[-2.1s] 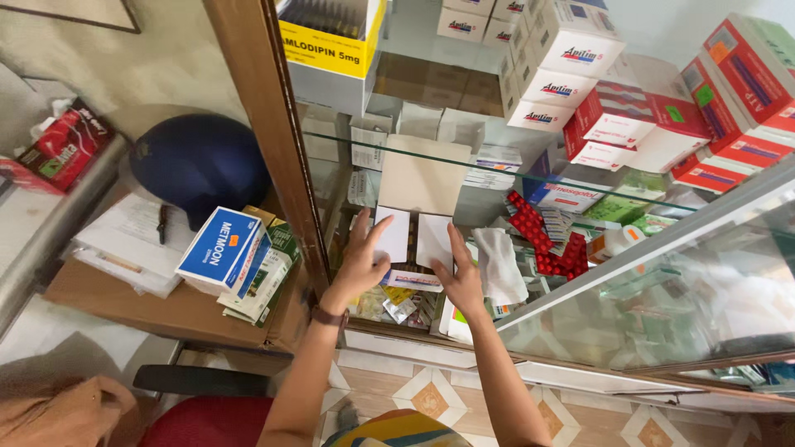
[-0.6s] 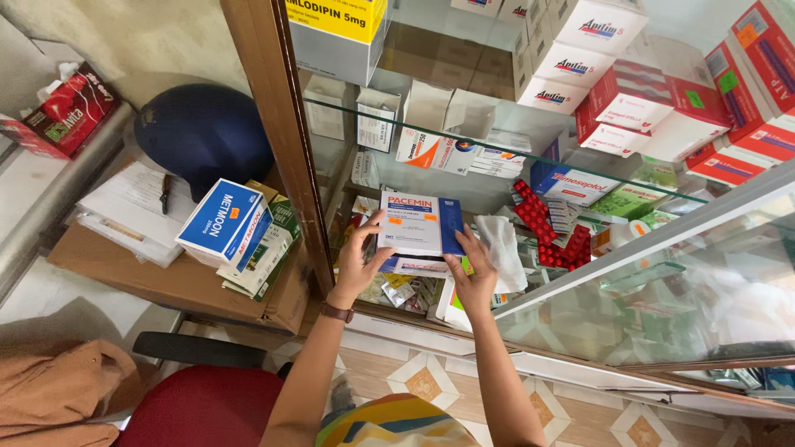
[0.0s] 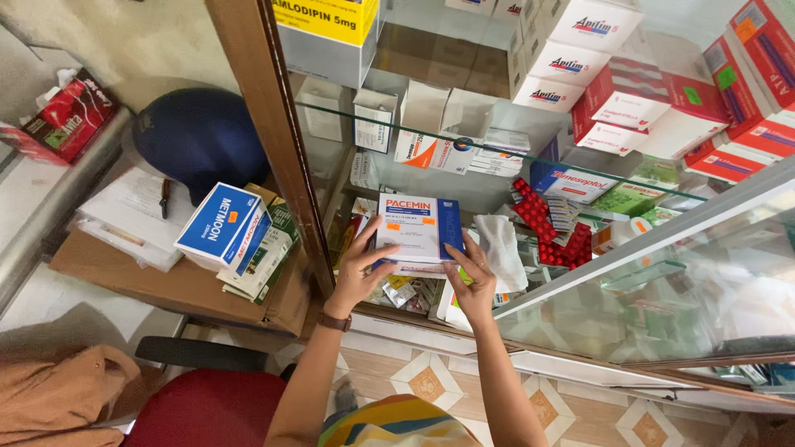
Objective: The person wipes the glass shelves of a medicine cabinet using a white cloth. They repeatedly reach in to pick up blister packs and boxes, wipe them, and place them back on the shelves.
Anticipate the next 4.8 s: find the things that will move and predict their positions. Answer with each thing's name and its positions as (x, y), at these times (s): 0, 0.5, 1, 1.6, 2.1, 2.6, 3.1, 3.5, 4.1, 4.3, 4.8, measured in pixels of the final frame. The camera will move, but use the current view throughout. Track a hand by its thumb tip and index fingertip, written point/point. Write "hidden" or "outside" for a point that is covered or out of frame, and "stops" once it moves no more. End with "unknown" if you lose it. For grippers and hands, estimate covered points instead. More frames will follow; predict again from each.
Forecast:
blue and white Pacemin box: (417, 232) (417, 235) (405, 222) (374, 191) (365, 167) stops
blue and white Metmoon box: (224, 228) (224, 228) (224, 228) (224, 228) (224, 228) (222, 225) (281, 335) (401, 311) (438, 323) (445, 325) (441, 341)
white cloth: (501, 252) (501, 252) (501, 252) (501, 252) (501, 252) (501, 252) (491, 234) (458, 259) (470, 298) (488, 309) (478, 318)
left hand: (397, 268)/(398, 248) (395, 263)/(395, 250) (392, 272)/(393, 248) (397, 267)/(376, 231) (268, 274)/(235, 266) (244, 251)/(171, 243) (269, 367)/(232, 328) (384, 345)/(364, 287) (422, 355)/(416, 292) (408, 357)/(414, 292) (408, 305)/(419, 287)
right hand: (443, 265)/(447, 247) (443, 269)/(443, 254) (438, 244)/(442, 221) (385, 225)/(404, 190) (382, 194)/(392, 159) (413, 237)/(419, 217) (474, 253)/(494, 228) (470, 283)/(472, 256) (459, 323)/(465, 300) (490, 329)/(498, 312) (484, 356)/(476, 340)

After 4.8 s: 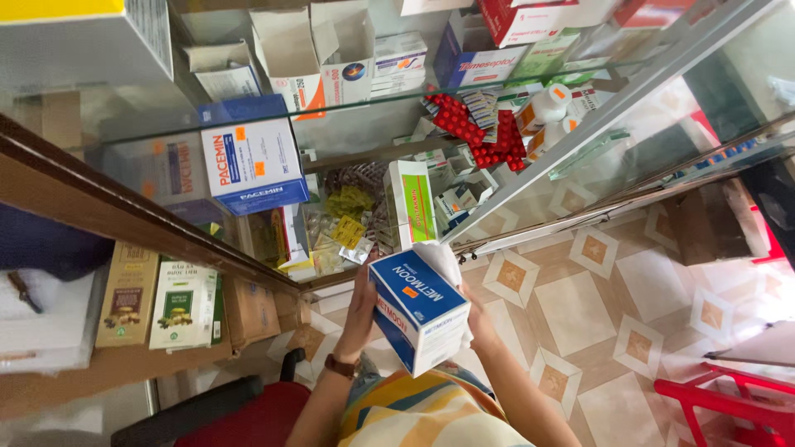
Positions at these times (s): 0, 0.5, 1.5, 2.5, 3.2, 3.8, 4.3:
blue and white Metmoon box: (417, 309) (429, 327) (493, 403) (531, 368) (499, 400) outside (511, 369)
white cloth: (441, 263) (459, 296) (539, 350) (584, 383) (564, 415) (565, 397) (561, 358)
left hand: (370, 288)/(373, 261) (406, 315)/(418, 296) (449, 370)/(466, 360) (460, 362)/(467, 332) (455, 352)/(479, 343) (517, 408)/(502, 337) (476, 340)/(447, 309)
right hand: (461, 291)/(447, 278) (452, 319)/(459, 288) (530, 345)/(516, 336) (521, 393)/(571, 362) (528, 420)/(525, 388) (537, 376)/(518, 362) (541, 328)/(532, 307)

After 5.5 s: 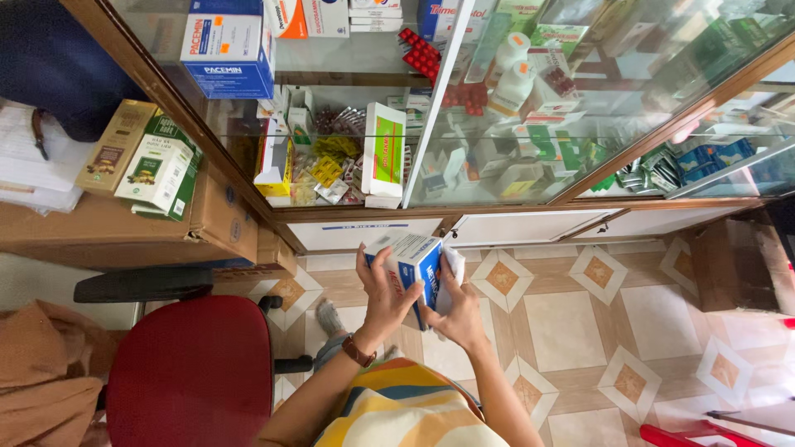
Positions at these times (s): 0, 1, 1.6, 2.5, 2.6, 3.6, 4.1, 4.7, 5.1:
blue and white Metmoon box: (412, 271) (405, 273) (396, 267) (392, 298) (394, 298) (406, 297) (446, 334) (438, 319) (429, 305)
white cloth: (451, 273) (448, 271) (444, 267) (423, 280) (422, 279) (437, 288) (478, 316) (483, 303) (471, 291)
left hand: (420, 284)/(386, 246) (393, 280)/(387, 257) (379, 281)/(375, 258) (390, 292)/(369, 269) (388, 289)/(371, 269) (394, 283)/(384, 268) (428, 318)/(418, 307) (402, 300)/(404, 297) (407, 312)/(388, 266)
right hand: (423, 303)/(445, 254) (427, 308)/(438, 256) (419, 307)/(431, 254) (396, 343)/(414, 273) (396, 353)/(414, 277) (435, 339)/(426, 303) (490, 358)/(466, 330) (485, 323)/(477, 309) (469, 303)/(465, 298)

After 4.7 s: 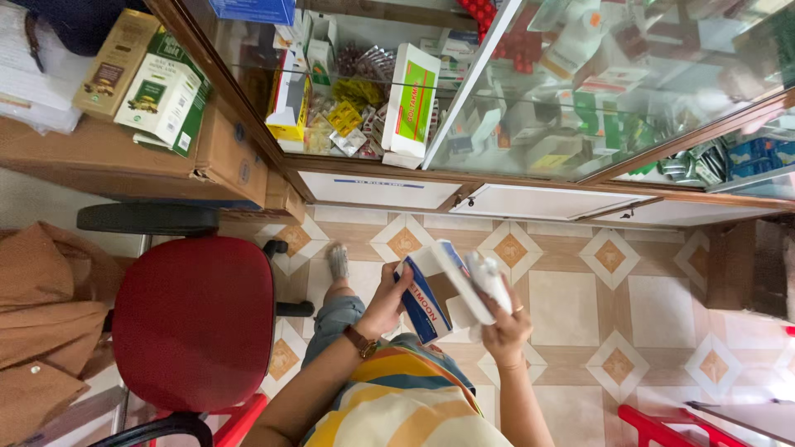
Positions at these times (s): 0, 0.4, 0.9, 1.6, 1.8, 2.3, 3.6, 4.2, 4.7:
blue and white Metmoon box: (441, 292) (433, 277) (406, 256) (353, 173) (357, 156) (380, 208) (383, 227) (367, 42) (365, 30)
white cloth: (491, 283) (478, 268) (474, 270) (427, 156) (412, 153) (445, 229) (458, 272) (432, 226) (407, 204)
left hand: (407, 268)/(408, 265) (411, 282)/(398, 233) (354, 222)/(359, 192) (318, 168)/(326, 119) (322, 162)/(328, 112) (338, 211)/(335, 164) (341, 218)/(337, 176) (325, 20)/outside (418, 86)/(418, 34)
right hand: (489, 303)/(483, 288) (475, 279)/(471, 274) (471, 223)/(453, 226) (414, 169)/(424, 160) (373, 193)/(404, 154) (444, 220)/(435, 212) (453, 232)/(446, 222) (446, 207)/(435, 198) (418, 190)/(411, 180)

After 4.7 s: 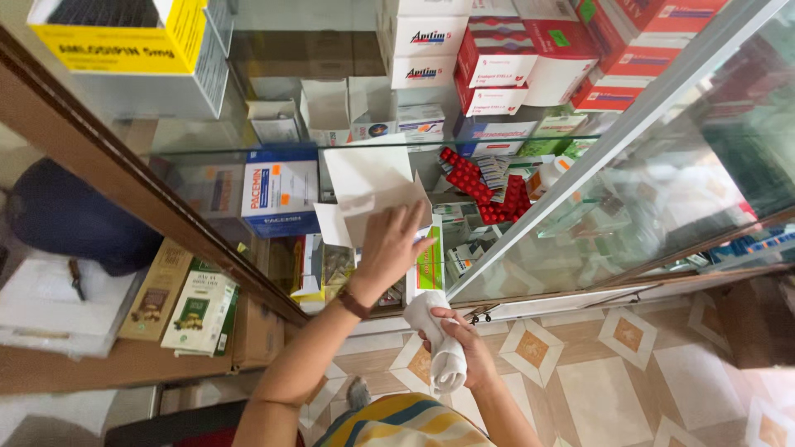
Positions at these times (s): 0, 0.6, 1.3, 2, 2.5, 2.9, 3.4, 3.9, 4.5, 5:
white cloth: (437, 339) (430, 345) (480, 357) (472, 352) (458, 345) (471, 339) (458, 281) (432, 305) (438, 330) (464, 340)
red blister pack: hidden hidden hidden hidden hidden (465, 220) (450, 304) (424, 276) (423, 291) (415, 312)
pile of red and silver blister packs: (484, 184) (484, 184) (482, 182) (460, 202) (464, 205) stops
left hand: (429, 240)/(422, 201) (395, 237)/(428, 210) (509, 220)/(520, 200) (490, 251)/(491, 224) (476, 212)/(455, 180) (466, 222)/(454, 196) (427, 308)/(446, 283) (401, 298)/(425, 272) (401, 288)/(419, 265) (398, 288)/(420, 276)
right hand: (445, 324)/(435, 313) (438, 328)/(430, 317) (492, 344)/(480, 333) (480, 339)/(470, 329) (464, 334)/(454, 324) (486, 332)/(486, 302) (447, 310)/(459, 277) (435, 337)/(425, 308) (445, 365)/(430, 337) (475, 335)/(474, 300)

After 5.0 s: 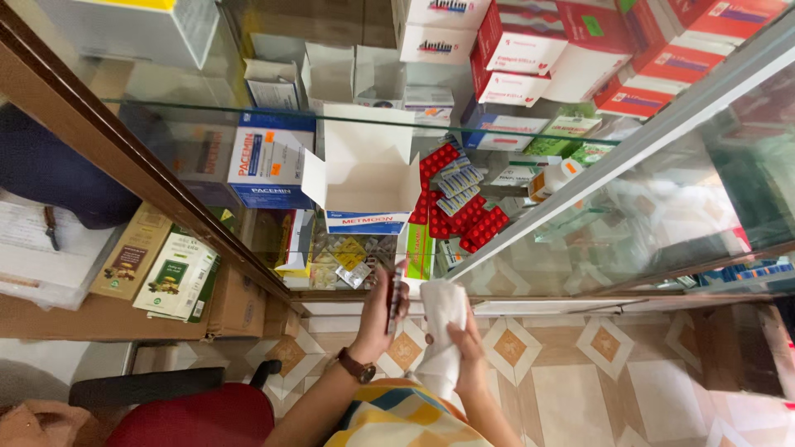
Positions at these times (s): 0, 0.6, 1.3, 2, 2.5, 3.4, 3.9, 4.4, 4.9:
white cloth: (441, 333) (383, 314) (411, 333) (421, 325) (424, 327) (447, 342) (451, 321) (421, 295) (409, 281)
red blister pack: (394, 302) (366, 275) (358, 186) (351, 184) stops
red blister pack: (420, 205) (420, 205) (420, 205) (420, 205) (420, 205) (417, 197) (411, 231) (403, 288) (396, 283)
left hand: (381, 272)/(405, 263) (353, 266)/(374, 238) (363, 177)/(357, 167) (360, 178)/(356, 186) (358, 166)/(358, 166) (437, 249)/(434, 207) (401, 260)/(406, 242) (385, 289)/(401, 266) (393, 266)/(411, 238)
right hand: (453, 329)/(457, 294) (386, 339)/(381, 307) (408, 336)/(410, 306) (416, 328)/(422, 298) (419, 330)/(426, 297) (447, 334)/(457, 306) (460, 311)/(462, 288) (417, 303)/(425, 274) (407, 307)/(402, 275)

